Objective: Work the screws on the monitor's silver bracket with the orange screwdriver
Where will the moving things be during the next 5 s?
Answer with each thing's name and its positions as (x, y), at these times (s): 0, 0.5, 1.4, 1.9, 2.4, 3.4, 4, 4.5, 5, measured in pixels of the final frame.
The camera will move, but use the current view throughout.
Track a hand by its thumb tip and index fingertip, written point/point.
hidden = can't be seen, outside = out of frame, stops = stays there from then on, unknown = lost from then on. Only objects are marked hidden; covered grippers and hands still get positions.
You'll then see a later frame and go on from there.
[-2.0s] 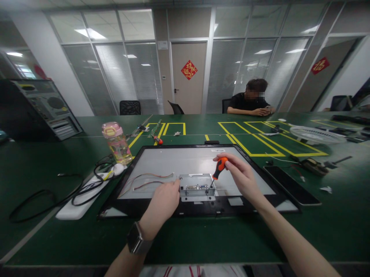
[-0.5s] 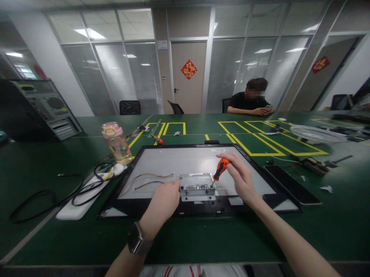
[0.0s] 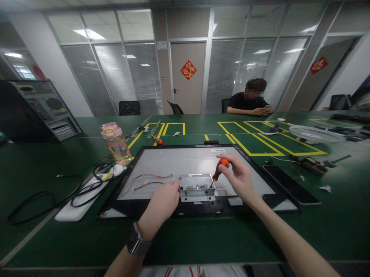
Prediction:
left hand: (174, 190)/(177, 191) (179, 179)/(180, 169) (182, 195)/(184, 177) stops

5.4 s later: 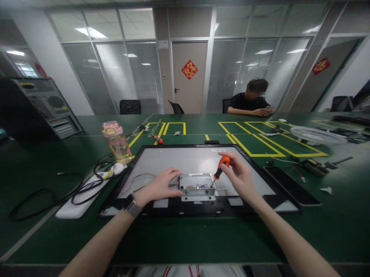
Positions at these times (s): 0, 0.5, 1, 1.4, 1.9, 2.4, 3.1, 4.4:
orange and black screwdriver: (219, 171) (220, 169) (209, 172) (208, 174) (208, 174) (208, 174) (205, 174) (222, 163)
left hand: (183, 194)/(185, 176) (183, 195)/(185, 176) (183, 195)/(184, 176) (183, 195)/(185, 176) (183, 195)/(185, 176) (183, 196)/(185, 176) (183, 195)/(185, 176) (189, 194)/(190, 197)
right hand: (221, 164)/(218, 155) (222, 162)/(221, 152) (214, 163)/(215, 161) (213, 165)/(214, 162) (212, 167)/(213, 163) (212, 168)/(213, 162) (210, 169)/(209, 161) (227, 151)/(227, 151)

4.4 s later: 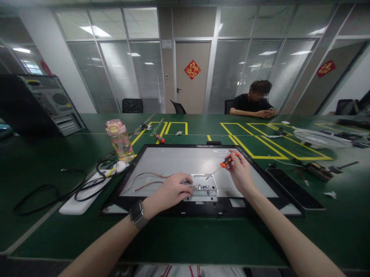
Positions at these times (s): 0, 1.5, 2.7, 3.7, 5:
orange and black screwdriver: (225, 163) (206, 163) (200, 174) stops
left hand: (191, 194)/(192, 197) (187, 194)/(189, 197) (182, 180)/(188, 176) (184, 195)/(187, 173) (186, 194)/(187, 175)
right hand: (231, 152)/(230, 152) (210, 153)/(210, 147) (203, 168)/(200, 158) (203, 165)/(201, 161) (206, 165)/(200, 158)

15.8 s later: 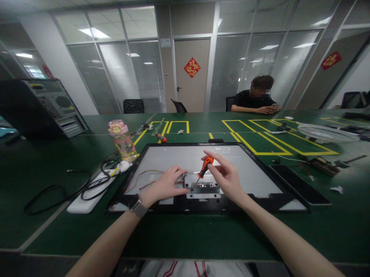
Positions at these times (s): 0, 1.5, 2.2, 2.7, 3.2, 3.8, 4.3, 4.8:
right hand: (209, 165)/(203, 152) (207, 165)/(206, 162) (209, 165)/(205, 157) (209, 162)/(205, 153) (208, 163)/(205, 154) (207, 165)/(203, 155) (207, 166)/(205, 155) (207, 166)/(204, 152)

